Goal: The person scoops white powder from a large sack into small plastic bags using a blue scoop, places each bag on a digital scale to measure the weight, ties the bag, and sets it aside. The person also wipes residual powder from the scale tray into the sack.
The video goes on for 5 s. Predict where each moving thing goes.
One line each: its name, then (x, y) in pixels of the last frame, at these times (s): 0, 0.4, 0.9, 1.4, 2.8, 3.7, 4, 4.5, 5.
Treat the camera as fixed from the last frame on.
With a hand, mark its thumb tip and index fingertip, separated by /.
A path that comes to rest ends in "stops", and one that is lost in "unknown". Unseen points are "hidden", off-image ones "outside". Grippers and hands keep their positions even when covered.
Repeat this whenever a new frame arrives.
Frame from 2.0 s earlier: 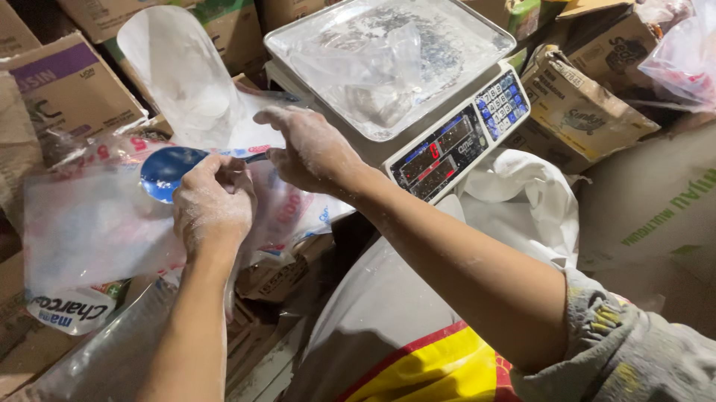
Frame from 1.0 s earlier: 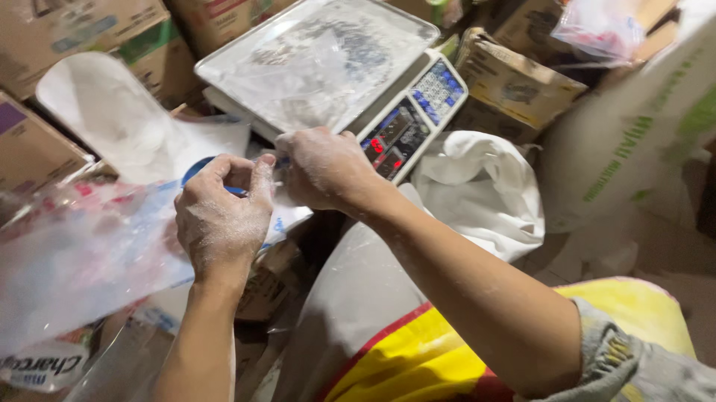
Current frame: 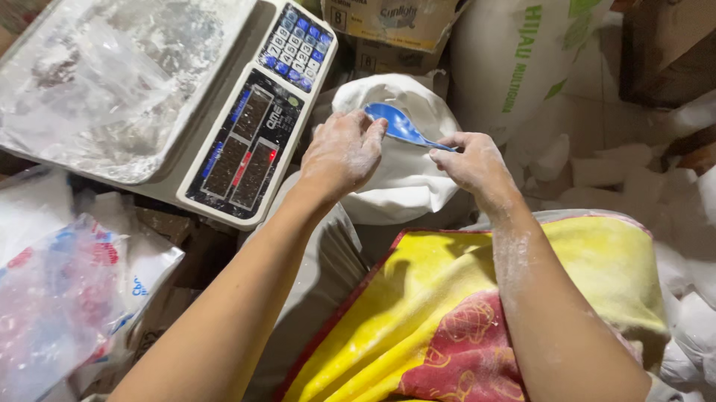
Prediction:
blue plastic scoop: (405, 130) (419, 153) (406, 166) (424, 159) (486, 107) (472, 129) (480, 132) (494, 129) (590, 90)
large white powder sack: (397, 156) (395, 141) (392, 136) (396, 140) (440, 160) (423, 158) (429, 173) (466, 173) (474, 151)
left hand: (384, 122)/(370, 125) (374, 137)/(347, 107) (357, 144)/(314, 110) (345, 139)/(315, 134) (349, 101)/(342, 103) (377, 142)/(345, 80) (370, 156)/(349, 140) (425, 133)/(422, 130) (393, 83)/(378, 78)
right hand: (433, 154)/(432, 153) (442, 168)/(443, 170) (440, 168)/(441, 174) (442, 182)/(440, 187) (514, 113)/(515, 124) (507, 130)/(511, 137) (519, 133)/(519, 139) (536, 134)/(538, 140) (585, 127)/(584, 134)

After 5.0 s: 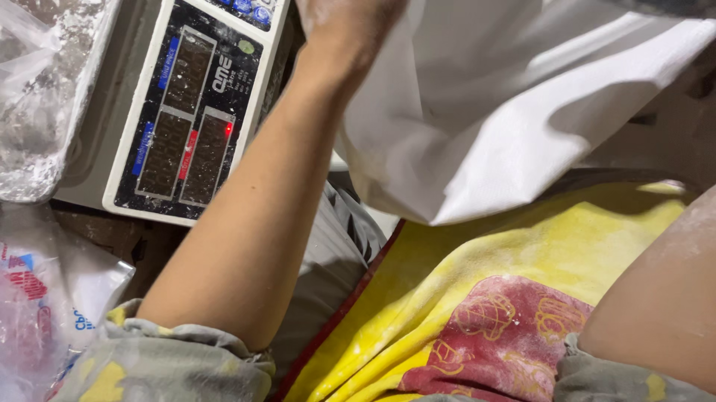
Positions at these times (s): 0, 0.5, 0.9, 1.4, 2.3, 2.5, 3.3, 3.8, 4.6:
blue plastic scoop: (666, 6) (609, 17) outside outside (433, 76) (433, 79) (426, 92) (428, 73) (454, 65)
large white powder sack: (498, 100) (475, 83) (477, 83) (470, 38) (489, 35) (478, 37) (447, 51) (464, 37) (469, 48)
left hand: (394, 4)/outside (383, 7)/(364, 2) outside (372, 36)/outside (359, 103)/(334, 79) (351, 100)/(329, 71) (343, 83)/(311, 67) (354, 96)/(356, 45) (352, 103)/(349, 42)
right hand: (646, 61)/(641, 71) (660, 11)/(655, 20) (569, 18)/outside (535, 0)/outside (461, 84)/(466, 80) (454, 84)/(463, 78) (426, 78)/(430, 74) (442, 77)/(439, 75) (500, 84)/(498, 81)

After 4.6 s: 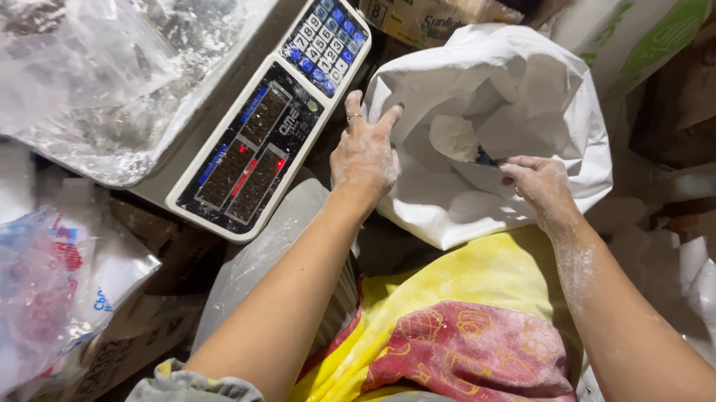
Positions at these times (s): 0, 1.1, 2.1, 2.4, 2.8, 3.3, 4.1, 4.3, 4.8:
blue plastic scoop: (468, 146) (481, 157) (496, 170) (525, 166) (547, 158) (551, 126) (552, 131) (541, 132) (510, 133)
large white powder sack: (492, 134) (487, 153) stops
small clear plastic bag: (87, 61) (92, 50) outside (467, 106) (460, 141) (488, 136) (495, 141) (493, 146) (471, 150)
left hand: (388, 155)/(397, 108) (214, 88)/(169, 25) (359, 27)/(352, 19) (418, 133)/(443, 94) (434, 157)/(441, 140) (462, 135)/(459, 135) (485, 137)/(484, 127) (491, 139)/(489, 126) (482, 141)/(479, 107)
right hand: (504, 169)/(502, 166) (517, 183)/(513, 175) (536, 189)/(531, 181) (566, 190)/(561, 183) (593, 182)/(587, 176) (614, 151)/(605, 144) (603, 138)/(596, 131) (593, 131)/(578, 127) (555, 120)/(543, 127)

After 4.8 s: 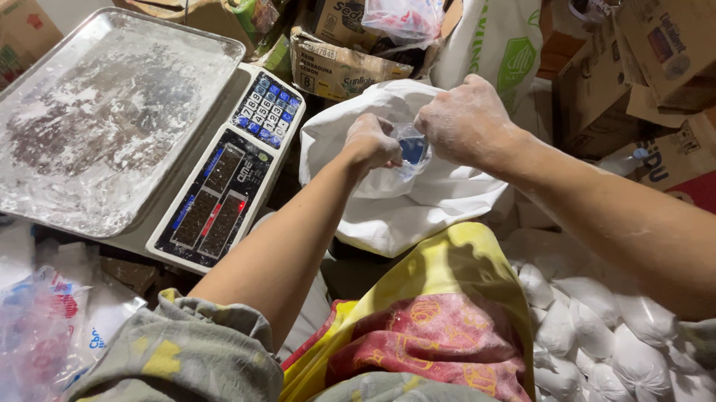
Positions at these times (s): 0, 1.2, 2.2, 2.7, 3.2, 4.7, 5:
blue plastic scoop: (413, 147) (404, 180) (398, 192) (390, 189) (387, 196) (435, 148) (429, 142)
small clear plastic bag: (394, 168) (338, 172) (338, 173) (336, 169) (340, 175) (357, 186) (373, 190)
left hand: (400, 159)/(394, 133) (331, 170)/(323, 145) (328, 176)/(320, 150) (327, 173)/(319, 146) (328, 177)/(321, 151) (356, 184)/(345, 157) (383, 169)/(380, 156)
right hand: (441, 132)/(436, 139) (431, 180)/(429, 175) (403, 205)/(409, 201) (404, 210)/(411, 208) (393, 206)/(401, 208) (479, 150)/(478, 157) (482, 135)/(481, 141)

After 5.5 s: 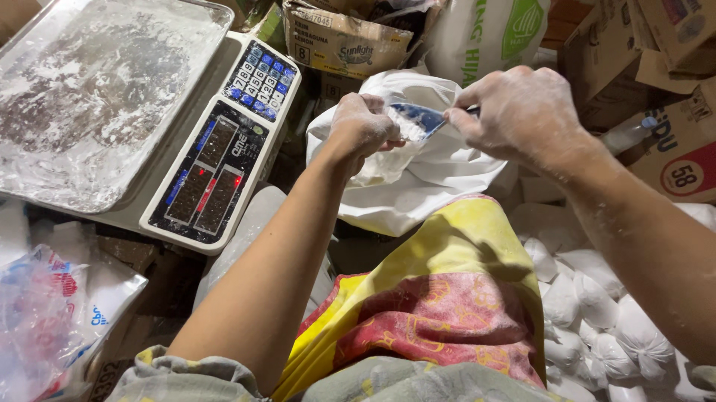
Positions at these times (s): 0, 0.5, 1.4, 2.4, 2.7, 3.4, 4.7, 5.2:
blue plastic scoop: (421, 118) (424, 116) (437, 140) (389, 157) (389, 161) (397, 171) (423, 154) (440, 114)
small clear plastic bag: (388, 156) (391, 155) (365, 143) (341, 137) (338, 136) (336, 138) (353, 145) (363, 143)
left hand: (397, 134)/(385, 107) (395, 130)/(380, 102) (358, 135)/(348, 109) (330, 141)/(316, 115) (328, 141)/(312, 112) (328, 144)/(314, 116) (346, 145)/(335, 115) (353, 144)/(345, 114)
right hand: (453, 120)/(461, 115) (458, 128)/(464, 124) (473, 144)/(472, 141) (403, 175)/(413, 166) (401, 182)/(408, 175) (405, 173)/(405, 173) (453, 153)/(454, 160) (491, 111)/(489, 122)

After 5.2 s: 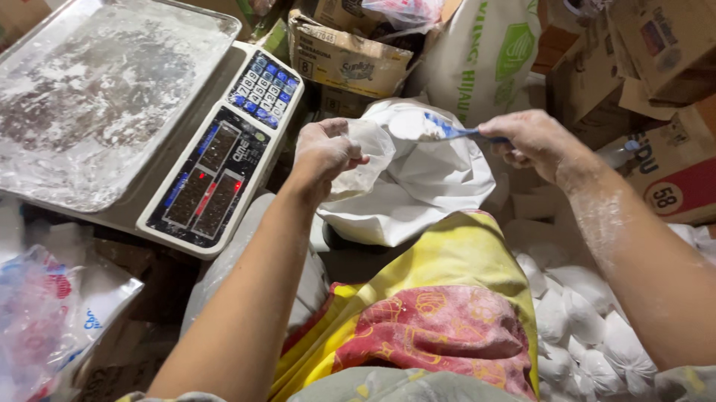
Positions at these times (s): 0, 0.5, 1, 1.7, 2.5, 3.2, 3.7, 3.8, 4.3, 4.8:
blue plastic scoop: (439, 130) (419, 122) (406, 127) (425, 118) (405, 176) (396, 159) (392, 170) (391, 173) stops
small clear plastic bag: (365, 154) (372, 160) (369, 157) (365, 166) (354, 159) (352, 161) (349, 160) (350, 159) (348, 156) (344, 151)
left hand: (356, 153)/(348, 126) (377, 136)/(374, 115) (379, 129)/(373, 103) (369, 138)/(363, 117) (346, 147)/(337, 122) (340, 158)/(332, 128) (336, 156)/(329, 127) (334, 154)/(328, 125) (334, 154)/(327, 125) (330, 150)/(321, 121)
right hand: (486, 128)/(484, 138) (467, 113)/(463, 115) (441, 139)/(437, 131) (470, 142)/(463, 126) (432, 181)/(424, 178) (412, 174)/(416, 172) (406, 179)/(412, 175) (410, 181)/(417, 178) (400, 183)/(406, 183) (401, 185)/(407, 188)

